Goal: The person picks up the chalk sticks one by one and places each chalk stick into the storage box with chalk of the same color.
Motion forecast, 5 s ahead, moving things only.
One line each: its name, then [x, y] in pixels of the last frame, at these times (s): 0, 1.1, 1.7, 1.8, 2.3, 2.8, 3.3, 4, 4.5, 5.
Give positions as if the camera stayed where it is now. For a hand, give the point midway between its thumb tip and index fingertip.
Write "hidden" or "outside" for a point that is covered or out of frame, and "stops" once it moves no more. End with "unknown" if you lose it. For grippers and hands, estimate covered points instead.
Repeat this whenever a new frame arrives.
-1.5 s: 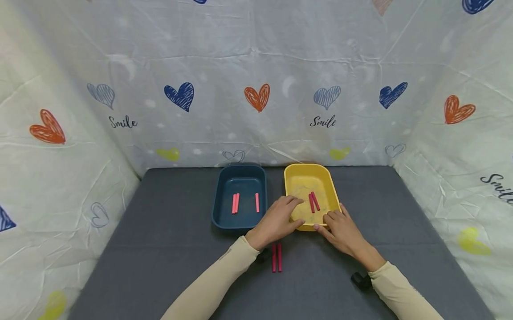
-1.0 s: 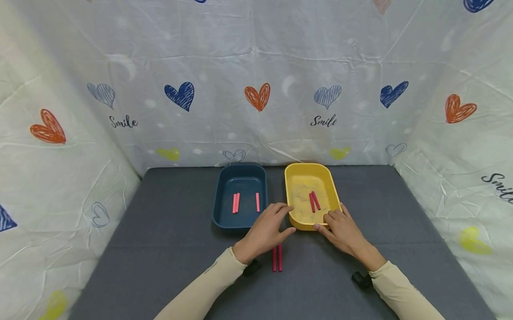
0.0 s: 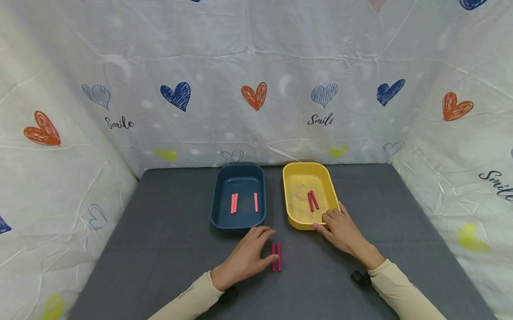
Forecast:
dark pink chalk stick: [273, 256] [273, 256] [274, 256] [274, 257] [272, 257] [272, 248] [275, 234] [284, 213] [291, 203] [301, 199]
left hand: [262, 242] [259, 252] [260, 254] [260, 254] [259, 254] [259, 246] [261, 232] [270, 211] [277, 202] [286, 198]

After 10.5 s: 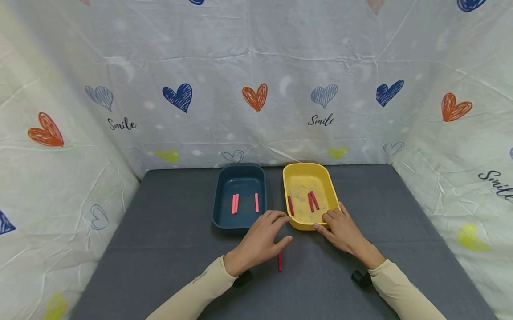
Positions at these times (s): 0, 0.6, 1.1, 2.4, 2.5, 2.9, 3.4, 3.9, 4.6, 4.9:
left hand: [276, 227] [270, 239] [265, 244] [260, 253] stops

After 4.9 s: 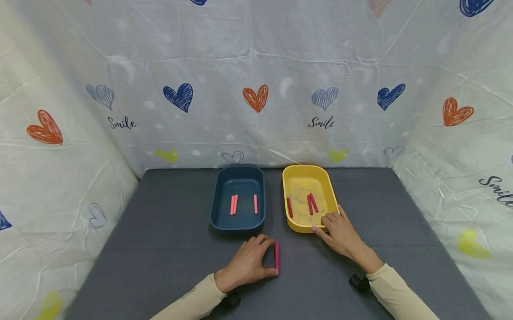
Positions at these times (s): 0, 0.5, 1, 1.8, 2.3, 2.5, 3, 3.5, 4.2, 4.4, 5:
dark pink chalk stick: [277, 256] [275, 251] [279, 238] [289, 212] [292, 205] [295, 202] [300, 200] [303, 200] stops
left hand: [262, 254] [260, 249] [264, 237] [273, 211] [277, 205] [279, 202] [283, 200] [287, 199] [289, 200] [290, 202] [288, 204]

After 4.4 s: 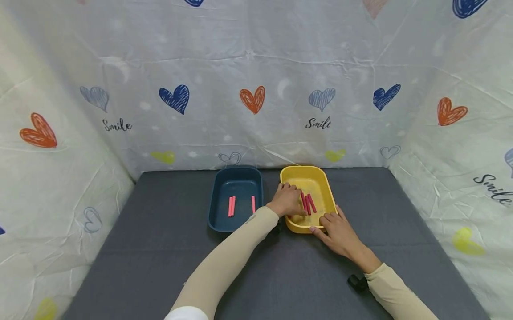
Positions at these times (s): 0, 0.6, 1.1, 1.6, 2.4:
dark pink chalk stick: [304, 203] [303, 204] hidden hidden [291, 211]

